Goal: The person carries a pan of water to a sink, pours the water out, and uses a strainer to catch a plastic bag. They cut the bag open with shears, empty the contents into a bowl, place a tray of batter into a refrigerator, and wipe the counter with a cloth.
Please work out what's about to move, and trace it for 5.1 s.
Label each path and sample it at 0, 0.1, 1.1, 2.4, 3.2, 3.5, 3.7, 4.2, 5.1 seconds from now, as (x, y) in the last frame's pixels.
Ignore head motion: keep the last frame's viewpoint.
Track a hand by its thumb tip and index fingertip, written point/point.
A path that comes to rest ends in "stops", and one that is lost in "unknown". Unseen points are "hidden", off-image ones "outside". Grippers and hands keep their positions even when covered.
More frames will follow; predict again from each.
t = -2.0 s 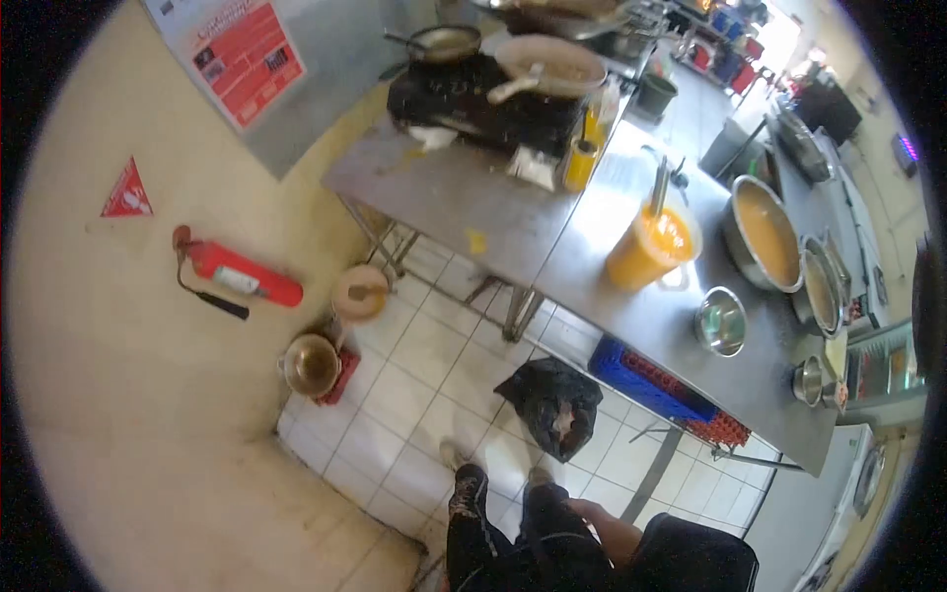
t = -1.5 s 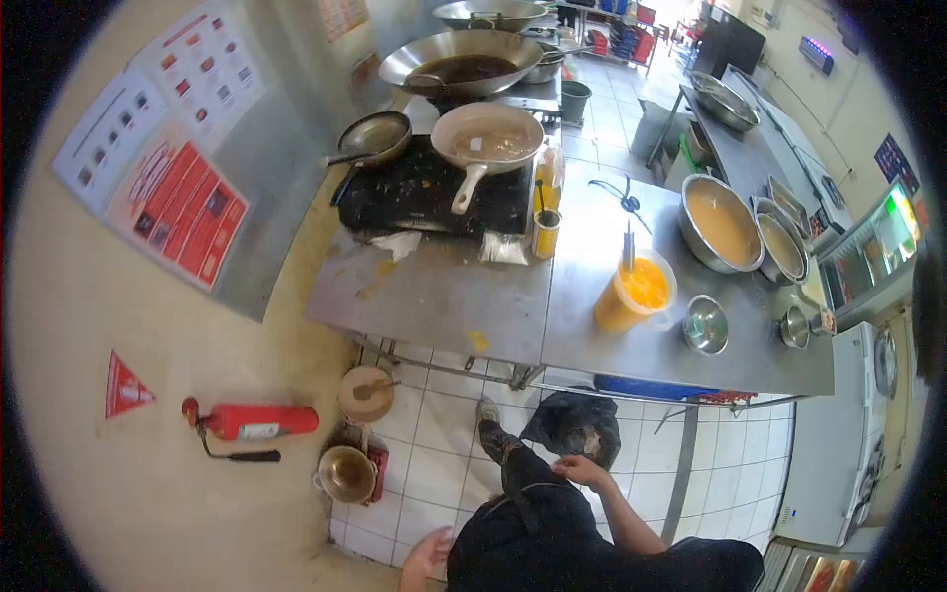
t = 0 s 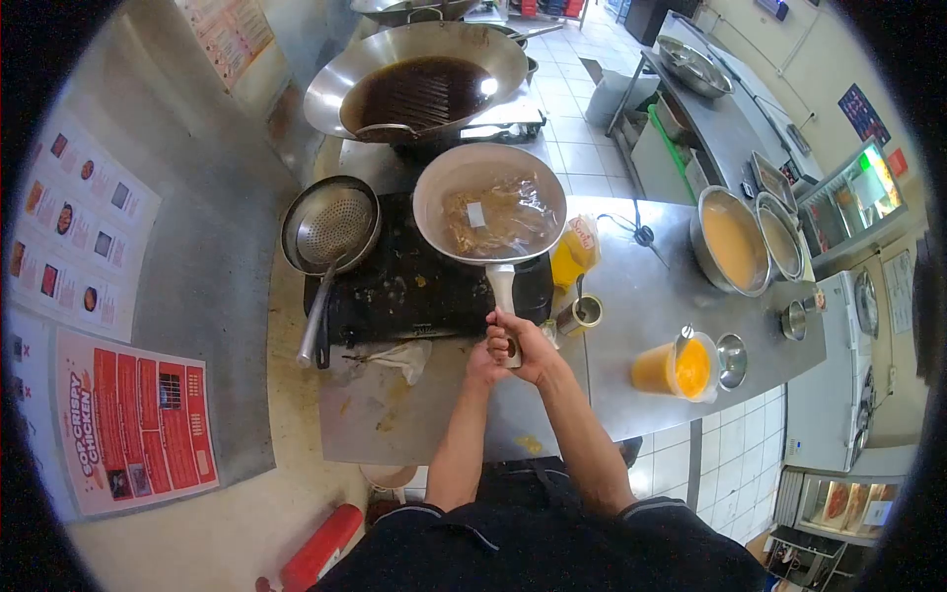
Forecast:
beige frying pan: (490, 204) (489, 204) (476, 210) (494, 215) (524, 286) (517, 403) (536, 481) (678, 574) (767, 590)
long-handled metal strainer: (331, 226) (331, 226) (331, 226) (620, 171) (832, 330) (787, 460) (752, 511) (726, 545) outside
clear plastic bag of brown food: (499, 218) (497, 217) (486, 222) (503, 225) (526, 297) (518, 419) (534, 497) (669, 586) outside
left hand: (492, 329)/(487, 331) (491, 330)/(482, 330) (472, 342)/(499, 341) (502, 305)/(497, 322) (500, 390)/(491, 410) (464, 493)/(449, 509) (460, 552)/(442, 564) outside outside
right hand: (499, 309)/(494, 320) (499, 308)/(493, 320) (457, 413)/(446, 399) (675, 445)/(668, 436) (777, 491)/(775, 480) (707, 577)/(706, 563) outside outside outside

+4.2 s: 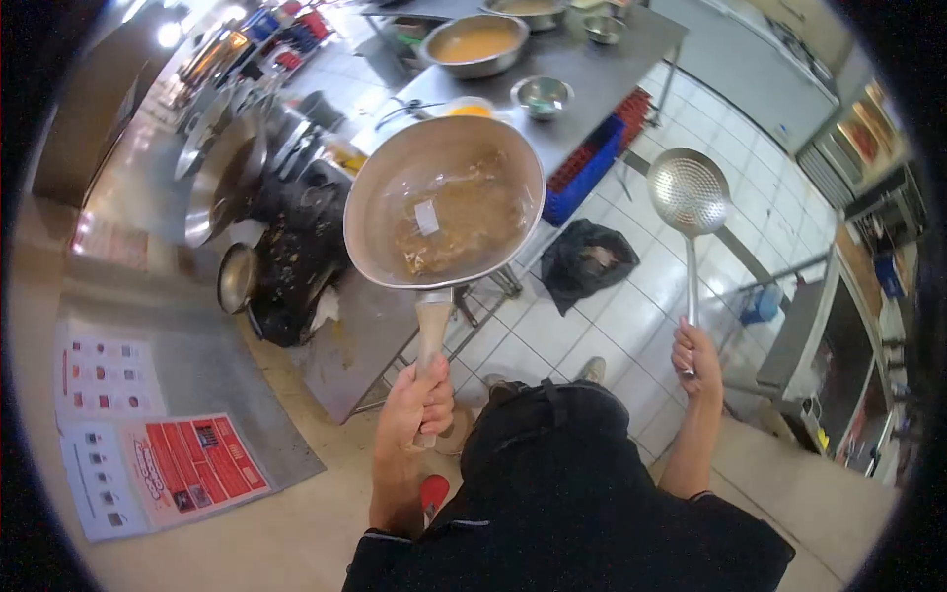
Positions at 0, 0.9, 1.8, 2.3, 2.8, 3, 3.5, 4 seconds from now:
beige frying pan: (444, 201) (820, 194) (901, 286) (902, 319) (897, 336) (896, 337) (895, 336) (894, 322)
long-handled metal strainer: (688, 191) (837, 261) (898, 330) (897, 348) (888, 362) (886, 364) (885, 361) (883, 348)
clear plastic bag of brown food: (451, 218) (821, 200) (902, 291) (901, 325) (895, 342) (893, 343) (890, 345) (889, 334)
left hand: (440, 354)/(435, 380) (777, 231)/(766, 232) (873, 278)/(869, 268) (876, 296)/(873, 287) (872, 305)/(870, 297) (871, 306)/(868, 297) (868, 305)/(865, 297) (869, 293)/(867, 284)
right hand: (686, 319)/(687, 324) (790, 337)/(780, 338) (868, 337)/(863, 333) (873, 330)/(869, 326) (867, 337)/(863, 332) (865, 337)/(860, 333) (862, 336)/(857, 333) (861, 327)/(857, 324)

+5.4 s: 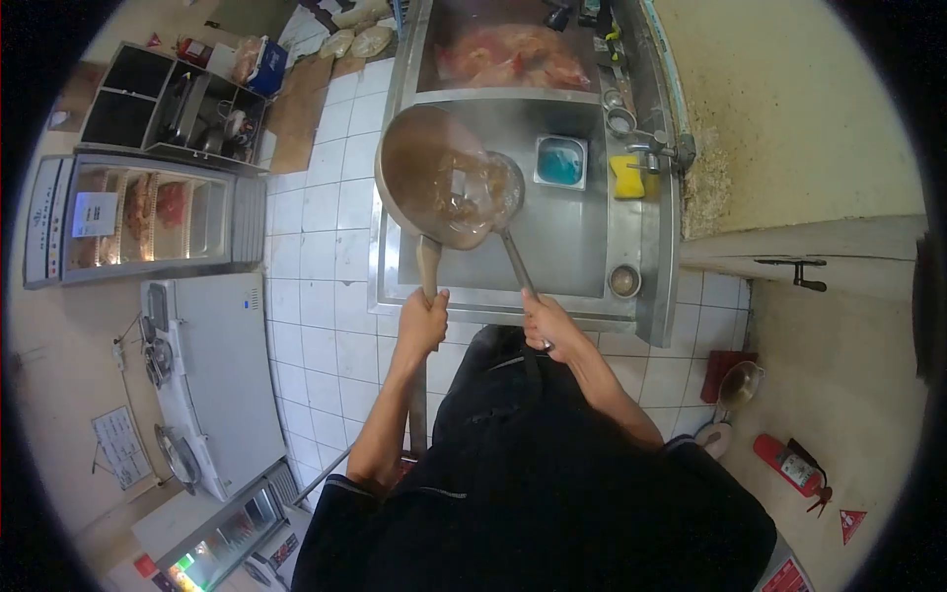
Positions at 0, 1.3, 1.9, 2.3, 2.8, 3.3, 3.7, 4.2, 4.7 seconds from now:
beige frying pan: (436, 176) (423, 95) (465, 83) (458, 106) (461, 141) (485, 141) (491, 129) (480, 126) (476, 132)
long-handled metal strainer: (499, 189) (466, 119) (500, 113) (504, 140) (507, 175) (518, 174) (529, 173) (527, 180) (513, 179)
clear plastic bag of brown food: (469, 191) (453, 118) (487, 115) (490, 140) (498, 174) (513, 175) (526, 174) (522, 179) (508, 179)
left hand: (444, 290)/(439, 306) (419, 197)/(405, 207) (449, 188)/(435, 195) (446, 227)/(433, 231) (443, 276)/(434, 280) (436, 292)/(426, 286) (431, 293)/(423, 287) (436, 285)/(426, 284) (444, 283)/(434, 287)
right hand: (524, 291)/(527, 308) (477, 188)/(484, 210) (517, 181)/(523, 202) (540, 229)/(542, 252) (540, 279)/(540, 300) (555, 292)/(552, 311) (569, 301)/(564, 319) (581, 315)/(574, 337) (568, 313)/(561, 336)

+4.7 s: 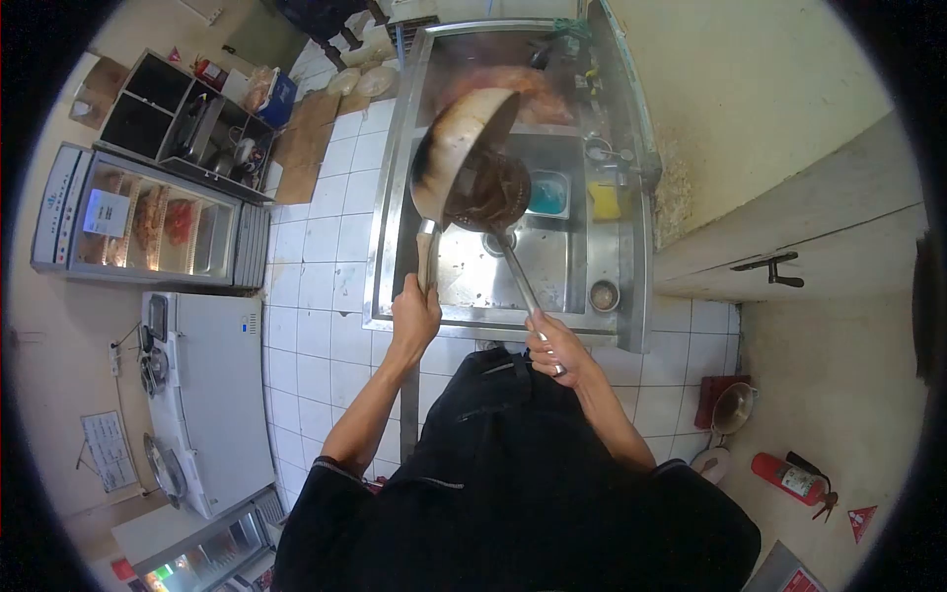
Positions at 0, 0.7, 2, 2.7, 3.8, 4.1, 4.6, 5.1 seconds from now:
beige frying pan: (460, 154) (443, 160) (444, 191) (452, 177) (479, 155) (465, 141) (439, 177) (437, 210)
long-handled metal strainer: (490, 191) (487, 185) (483, 196) (468, 199) (476, 186) (480, 179) (477, 178) (460, 203)
clear plastic bag of brown food: (485, 191) (478, 185) (470, 206) (461, 210) (468, 192) (469, 186) (470, 181) (451, 218)
left hand: (431, 286)/(421, 289) (437, 286)/(428, 296) (473, 299)/(470, 311) (447, 275)/(435, 273) (432, 252)/(422, 245) (434, 257)/(423, 255) (462, 274)/(455, 284) (473, 287)/(468, 298)
right hand: (541, 309)/(536, 331) (551, 306)/(551, 327) (537, 325)/(548, 328) (473, 308)/(482, 319) (487, 281)/(499, 281) (518, 297)/(523, 293) (521, 312)/(523, 309) (533, 339)/(542, 320)

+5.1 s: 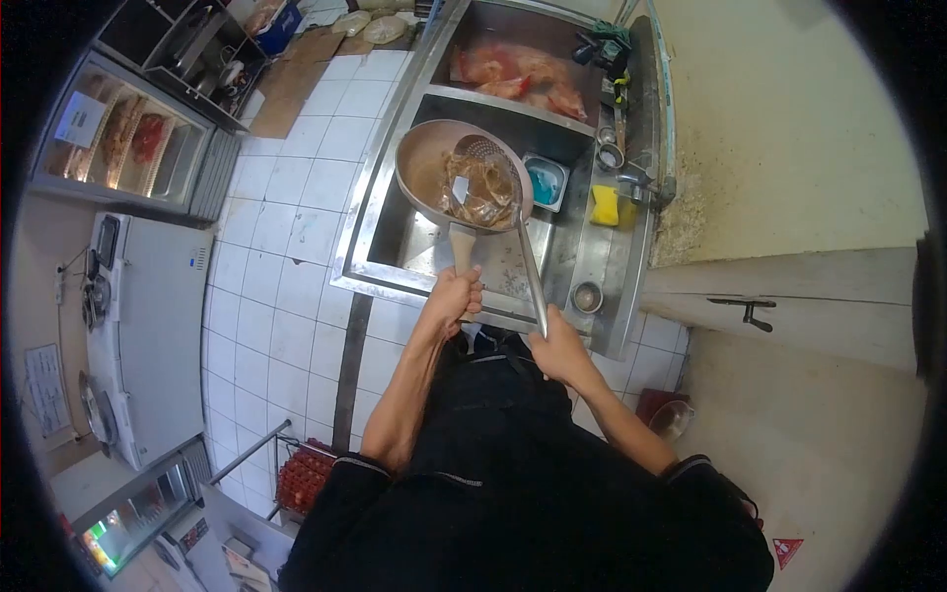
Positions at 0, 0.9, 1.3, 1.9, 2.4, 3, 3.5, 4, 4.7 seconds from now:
beige frying pan: (460, 176) (445, 182) (424, 193) (359, 336) (338, 492) (338, 572) (347, 586) outside outside
long-handled metal strainer: (487, 175) (502, 167) (491, 172) (389, 291) (342, 498) (331, 580) outside outside outside
clear plastic bag of brown food: (473, 188) (473, 163) (462, 167) (368, 302) (338, 505) (336, 586) outside outside outside
left hand: (480, 266)/(473, 277) (448, 295)/(437, 301) (443, 307)/(432, 313) (451, 407)/(446, 410) (437, 512)/(439, 515) (404, 573)/(411, 573) (383, 570)/(390, 568) (459, 573)/(466, 568) (593, 586)/(597, 580)
right hand: (536, 332)/(544, 314) (567, 332)/(568, 323) (574, 331)/(574, 322) (561, 337)/(547, 333) (467, 458)/(457, 453) (389, 551)/(384, 546) (321, 550)/(321, 548) (382, 575)/(385, 574) outside

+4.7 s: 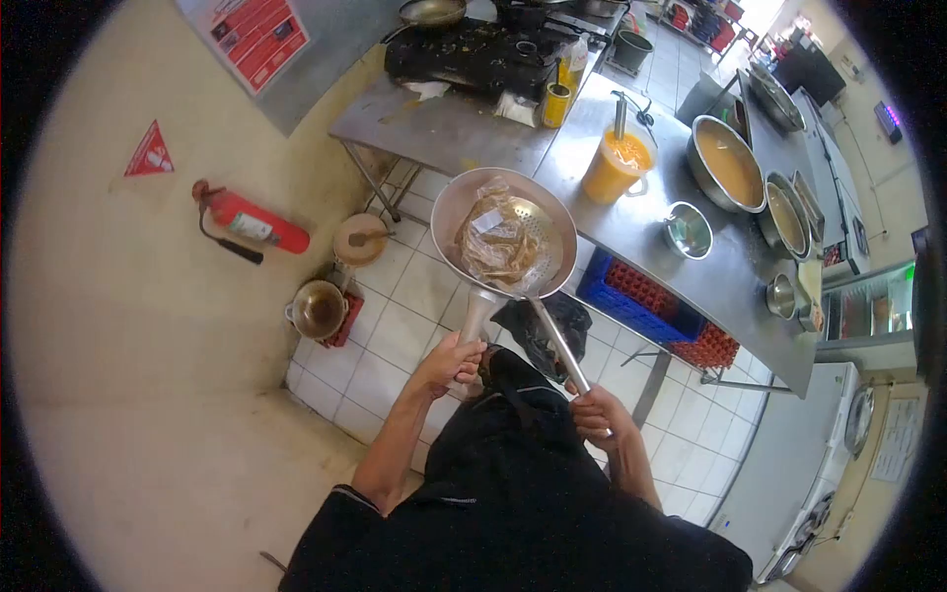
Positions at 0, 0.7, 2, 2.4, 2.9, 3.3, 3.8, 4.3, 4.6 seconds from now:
beige frying pan: (503, 232) (479, 58) (539, 23) stops
long-handled metal strainer: (515, 246) (496, 38) outside (524, 8) (512, 24) (518, 21) (525, 29) outside outside
clear plastic bag of brown food: (497, 238) (483, 33) outside (512, 1) (499, 22) (503, 18) outside outside outside
left hand: (486, 344)/(475, 344) (456, 104)/(450, 107) (474, 30)/(472, 38) outside (518, 26)/(517, 26) (520, 3)/(519, 1) outside outside outside
right hand: (581, 399)/(577, 389) (527, 117)/(526, 118) (531, 32)/(532, 33) (542, 70)/(543, 72) (520, 98)/(524, 99) (520, 99)/(525, 101) (528, 111)/(533, 113) (526, 60)/(526, 62) (530, 31)/(533, 32)

